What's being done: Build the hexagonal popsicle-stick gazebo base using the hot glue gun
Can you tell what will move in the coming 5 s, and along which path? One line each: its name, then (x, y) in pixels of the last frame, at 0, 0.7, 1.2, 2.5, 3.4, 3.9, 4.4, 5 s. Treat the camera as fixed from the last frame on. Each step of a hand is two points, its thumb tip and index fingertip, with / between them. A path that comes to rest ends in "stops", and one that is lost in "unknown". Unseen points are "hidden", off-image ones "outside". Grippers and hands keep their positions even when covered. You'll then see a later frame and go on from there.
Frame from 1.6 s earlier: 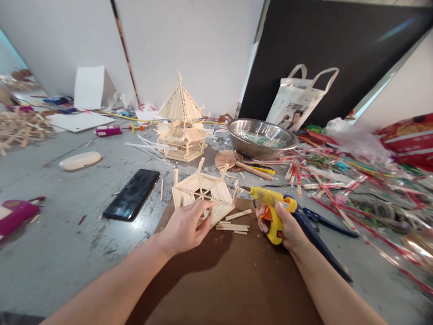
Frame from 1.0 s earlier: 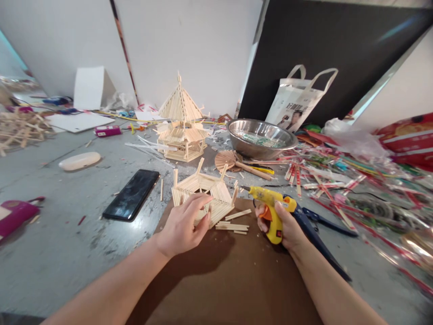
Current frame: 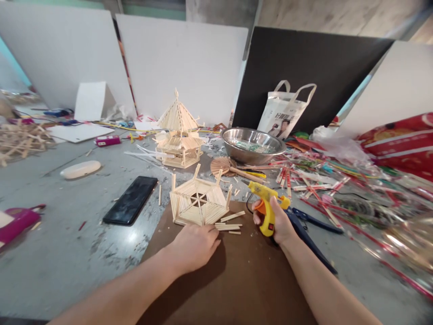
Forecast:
hexagonal popsicle-stick gazebo base: (199, 200) (193, 195) (193, 194) stops
left hand: (219, 240)/(218, 239) (208, 219)/(208, 208) (215, 221)/(214, 203) (188, 205)/(184, 210) (212, 219)/(208, 192) (209, 214)/(209, 212) (191, 198)/(192, 201) (214, 225)/(214, 220)

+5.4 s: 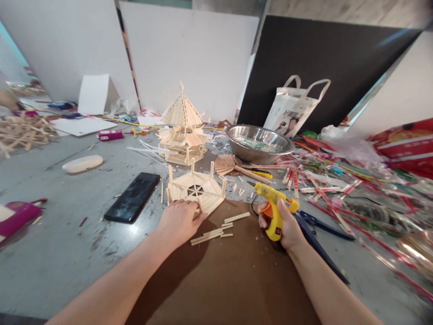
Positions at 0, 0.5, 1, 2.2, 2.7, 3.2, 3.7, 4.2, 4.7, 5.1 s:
yellow hot glue gun: (275, 204) (275, 203) (275, 203) (275, 203) (274, 204) (274, 204) (274, 204) (275, 204) (274, 208) (240, 234)
left hand: (203, 212)/(196, 214) (205, 212)/(201, 216) (204, 212)/(201, 216) (203, 203)/(200, 212) (206, 206)/(201, 217) (208, 206)/(203, 216) stops
right hand: (279, 200)/(263, 209) (279, 200)/(263, 208) (279, 201)/(264, 208) (278, 200)/(263, 208) (278, 200)/(264, 208) (277, 200)/(263, 209) (277, 201)/(263, 208) (277, 200)/(263, 208) (270, 211)/(262, 214) (237, 245)/(243, 244)

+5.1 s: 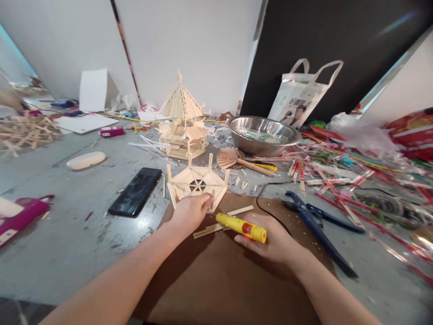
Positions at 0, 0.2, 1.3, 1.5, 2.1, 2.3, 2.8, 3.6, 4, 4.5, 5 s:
yellow hot glue gun: (242, 227) (234, 233) stops
right hand: (239, 239)/(246, 237) (235, 240)/(239, 236) (237, 239)/(241, 239) (237, 240)/(241, 240) (237, 240)/(242, 240) (235, 239)/(240, 238) (237, 239)/(240, 239) (238, 241)/(234, 234) (238, 241)/(239, 237) stops

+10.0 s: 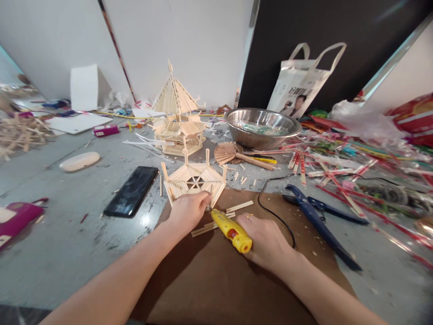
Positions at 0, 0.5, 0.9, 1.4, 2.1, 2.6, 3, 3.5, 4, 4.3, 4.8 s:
yellow hot glue gun: (232, 231) (234, 230) (235, 229) (254, 208) (257, 198) (282, 189) (285, 187) (283, 187) stops
right hand: (240, 238)/(239, 233) (243, 236)/(241, 230) (242, 236)/(242, 231) (251, 213)/(258, 216) (252, 204)/(259, 209) (282, 181)/(274, 190) (288, 178)/(275, 188) (284, 179)/(273, 190) stops

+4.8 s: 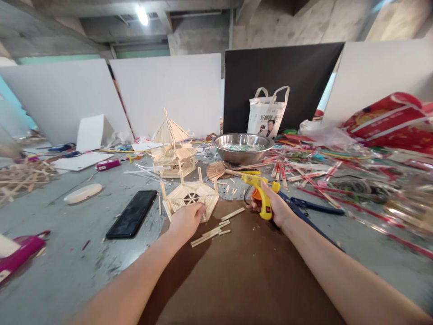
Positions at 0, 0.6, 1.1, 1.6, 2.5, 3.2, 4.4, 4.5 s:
left hand: (204, 207)/(201, 217) (204, 207)/(200, 217) (204, 207)/(200, 217) (204, 207)/(200, 217) (203, 208)/(202, 209) (204, 220)/(200, 228) (174, 211)/(176, 213) (180, 209)/(182, 210)

